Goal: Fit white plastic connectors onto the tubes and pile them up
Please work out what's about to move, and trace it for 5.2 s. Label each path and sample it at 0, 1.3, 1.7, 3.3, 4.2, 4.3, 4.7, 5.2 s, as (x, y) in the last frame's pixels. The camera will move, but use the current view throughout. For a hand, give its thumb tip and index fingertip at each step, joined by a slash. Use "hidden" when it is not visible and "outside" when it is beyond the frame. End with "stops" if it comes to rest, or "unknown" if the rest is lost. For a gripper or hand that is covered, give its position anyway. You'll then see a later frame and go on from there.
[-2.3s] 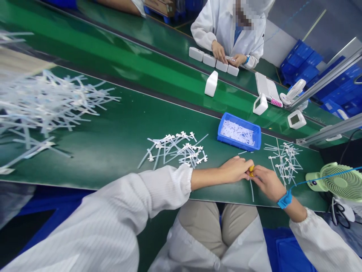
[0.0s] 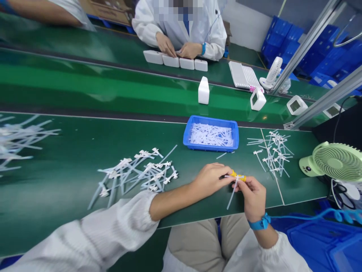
white connector with translucent tubes: hidden hidden hidden (216, 195) (222, 201) (221, 201) (221, 198) (223, 199)
short translucent tube: (221, 156) (221, 156) (221, 156) (219, 159) (228, 194) (227, 194) (224, 188) hidden
left hand: (234, 176)/(232, 179) (162, 156)/(163, 151) (167, 151)/(169, 152) (217, 189)/(216, 190) (216, 193)/(216, 188) (218, 193)/(218, 188) (221, 193)/(219, 188) (221, 191)/(217, 189)
right hand: (238, 179)/(236, 183) (238, 184)/(231, 182) (239, 186)/(231, 182) (222, 158)/(214, 157) (228, 181)/(225, 177) (227, 184)/(224, 180) (223, 185)/(220, 179) (224, 187)/(224, 186)

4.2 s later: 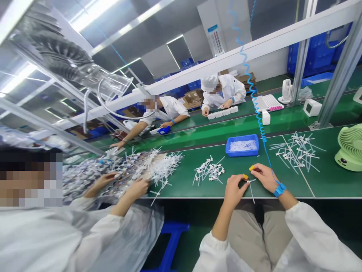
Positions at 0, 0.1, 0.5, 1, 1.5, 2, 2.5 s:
right hand: (251, 171)/(250, 170) (251, 173)/(250, 173) (251, 177)/(250, 175) (250, 176)/(251, 178) (249, 177)/(249, 175) (250, 178)/(244, 175) (248, 178)/(246, 179)

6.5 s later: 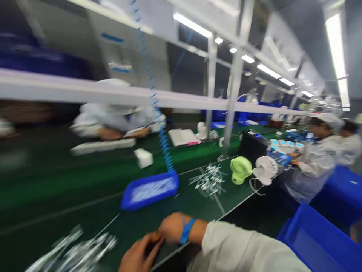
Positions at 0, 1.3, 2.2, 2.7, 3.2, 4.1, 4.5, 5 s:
white connector with translucent tubes: hidden hidden hidden hidden hidden (96, 246) (161, 238) (165, 239)
white connector with translucent tubes: hidden hidden hidden hidden hidden hidden (165, 235) (179, 222)

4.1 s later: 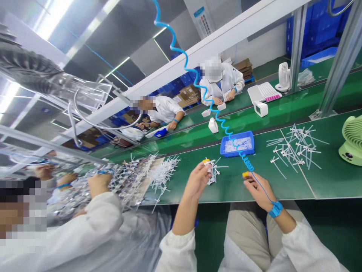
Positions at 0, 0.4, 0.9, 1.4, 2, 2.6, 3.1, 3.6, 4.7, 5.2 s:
white connector with translucent tubes: (209, 170) (243, 182) (247, 185) (248, 186) (249, 183) (249, 182) (248, 183) (249, 182) (248, 186) (248, 186)
white connector with translucent tubes: hidden (245, 183) (259, 177) (260, 170) stops
short translucent tube: hidden hidden hidden hidden hidden hidden (236, 137) (242, 160) (246, 177) (247, 178)
left hand: (210, 166)/(209, 163) (246, 181)/(247, 175) (245, 178)/(248, 178) (244, 182)/(249, 182) (245, 180)/(248, 181) (245, 179)/(247, 180) (244, 178)/(247, 179) (246, 179)/(245, 178) stops
right hand: (245, 182)/(242, 178) (248, 178)/(245, 176) (260, 170)/(258, 173) (245, 144)/(242, 144) (242, 140)/(241, 140) (242, 139)/(242, 140) (238, 140)/(239, 140) (244, 157)/(244, 157) (245, 178)/(248, 175) (245, 179)/(247, 177)

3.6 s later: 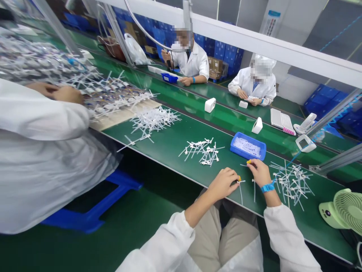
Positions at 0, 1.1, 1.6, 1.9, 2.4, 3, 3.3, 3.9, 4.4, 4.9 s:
white connector with translucent tubes: (240, 188) (240, 192) (240, 192) (240, 192) (239, 194) (240, 192) (238, 191) (237, 191) (254, 218) (272, 237)
short translucent tube: (244, 165) (244, 183) (244, 184) (244, 185) hidden hidden hidden hidden hidden hidden
left hand: (239, 184)/(239, 182) (240, 187)/(239, 184) (240, 187)/(239, 183) (240, 187)/(239, 184) (241, 187)/(237, 184) (240, 187)/(240, 182) (239, 186)/(238, 183) (237, 186)/(240, 180) (256, 208)/(251, 204) (275, 239)/(274, 239)
right hand: (248, 164)/(247, 165) (243, 183)/(245, 182) (242, 184)/(243, 183) (242, 184)/(243, 183) (242, 185)/(241, 184) (242, 185)/(241, 187) (242, 185)/(241, 190) (242, 188)/(241, 182) (259, 211)/(253, 205) (278, 236)/(270, 234)

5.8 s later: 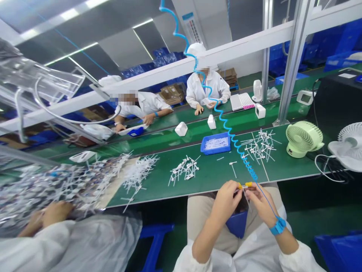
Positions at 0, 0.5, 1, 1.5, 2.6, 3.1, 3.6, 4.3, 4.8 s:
white connector with translucent tubes: (245, 192) (255, 169) (245, 160) hidden hidden hidden hidden hidden hidden
white connector with translucent tubes: (233, 167) (233, 168) (227, 179) stops
short translucent tube: (220, 159) (220, 159) (220, 159) (219, 158) (226, 173) (226, 174) hidden hidden hidden
left hand: (240, 190)/(241, 194) (229, 169)/(231, 165) (222, 176)/(225, 176) (221, 176)/(221, 174) (224, 177)/(222, 169) (224, 177)/(222, 171) (224, 177)/(222, 171) (224, 176)/(221, 171) (224, 177)/(220, 175)
right hand: (246, 191)/(244, 188) (254, 164)/(255, 165) (254, 154)/(260, 151) (219, 157)/(220, 159) (223, 174)/(226, 174) (224, 174)/(226, 173) (223, 175)/(225, 175) (220, 174)/(222, 177) (221, 174)/(223, 178)

